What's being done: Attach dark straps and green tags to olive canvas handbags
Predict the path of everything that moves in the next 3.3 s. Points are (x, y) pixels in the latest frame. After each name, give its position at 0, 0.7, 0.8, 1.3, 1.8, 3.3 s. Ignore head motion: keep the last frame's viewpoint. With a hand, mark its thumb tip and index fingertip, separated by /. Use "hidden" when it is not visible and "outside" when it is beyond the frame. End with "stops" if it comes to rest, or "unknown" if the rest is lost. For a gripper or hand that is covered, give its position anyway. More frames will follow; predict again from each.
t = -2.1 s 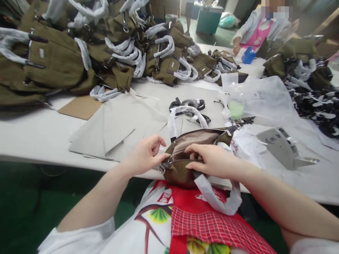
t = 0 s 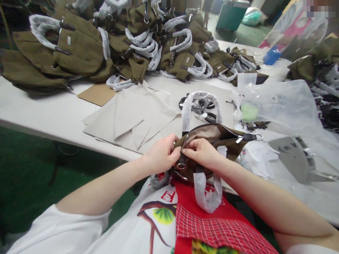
olive canvas handbag: (207, 150) (210, 144) (207, 141) (208, 137) (208, 137) (192, 140)
coiled dark strap: (159, 179) (171, 174) (173, 172) (178, 164) (186, 168) hidden
left hand: (181, 149)/(181, 149) (191, 146)/(191, 144) (188, 143)/(189, 142) (190, 143)/(190, 141) (184, 132)/(184, 131) (202, 149)/(195, 145)
right hand: (182, 153)/(182, 159) (201, 148)/(201, 150) (206, 145)/(205, 145) (200, 146)/(199, 151) (213, 142)/(214, 147) (203, 143)/(199, 145)

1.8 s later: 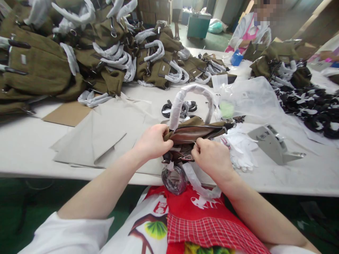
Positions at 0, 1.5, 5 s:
olive canvas handbag: (192, 141) (178, 147) (160, 147)
coiled dark strap: (174, 179) hidden (125, 166)
left hand: (168, 141)/(167, 140) (187, 155)/(181, 152) (175, 157)/(176, 142)
right hand: (198, 146)/(199, 150) (189, 148)/(186, 150) (183, 150)/(190, 139)

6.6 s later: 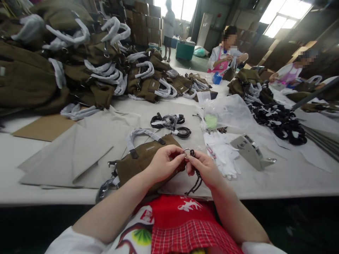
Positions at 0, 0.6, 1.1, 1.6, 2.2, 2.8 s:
olive canvas handbag: (146, 162) (146, 162) (152, 168) (150, 169) (145, 173) (148, 173)
metal charm with dark cord: (192, 164) (185, 165) (180, 167) (181, 132) (167, 135) (170, 138)
left hand: (187, 156)/(186, 158) (183, 161)/(183, 165) (164, 138)/(163, 141) (160, 139)/(159, 139) (154, 140)/(154, 144) (163, 138)/(160, 141)
right hand: (188, 156)/(187, 161) (188, 162)/(186, 160) (182, 159)/(184, 165) (175, 134)/(173, 138) (161, 140)/(161, 143) (162, 145)/(161, 150)

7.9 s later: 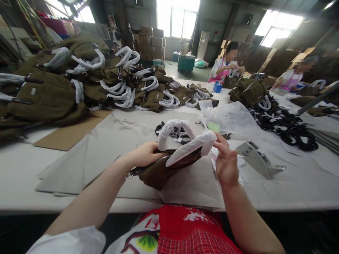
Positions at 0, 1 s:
olive canvas handbag: (167, 168) (188, 171)
left hand: (167, 155)/(170, 156) (177, 154)/(174, 158)

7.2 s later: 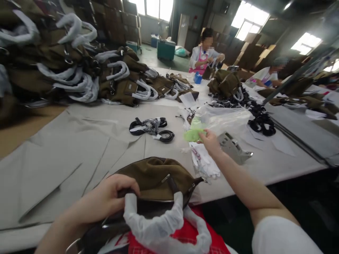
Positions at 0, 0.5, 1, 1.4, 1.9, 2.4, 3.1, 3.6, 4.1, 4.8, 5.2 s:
olive canvas handbag: hidden (151, 191) (148, 190) (149, 189) (148, 188) (148, 188) (155, 185) (163, 172) (153, 154) (155, 171) (162, 178)
bunch of green tags: (194, 135) (167, 151) (167, 151) (170, 150) (169, 150) (168, 150) (163, 148) (167, 144) hidden hidden hidden
right hand: (199, 132)/(201, 131) (171, 148)/(170, 142) (171, 148)/(170, 144) (181, 137)/(180, 138) (178, 148)/(178, 149) (175, 145)/(174, 145) (166, 145)/(170, 146) (170, 140)/(171, 143) (201, 165)/(192, 160) (152, 186)/(150, 188) (158, 183)/(155, 185)

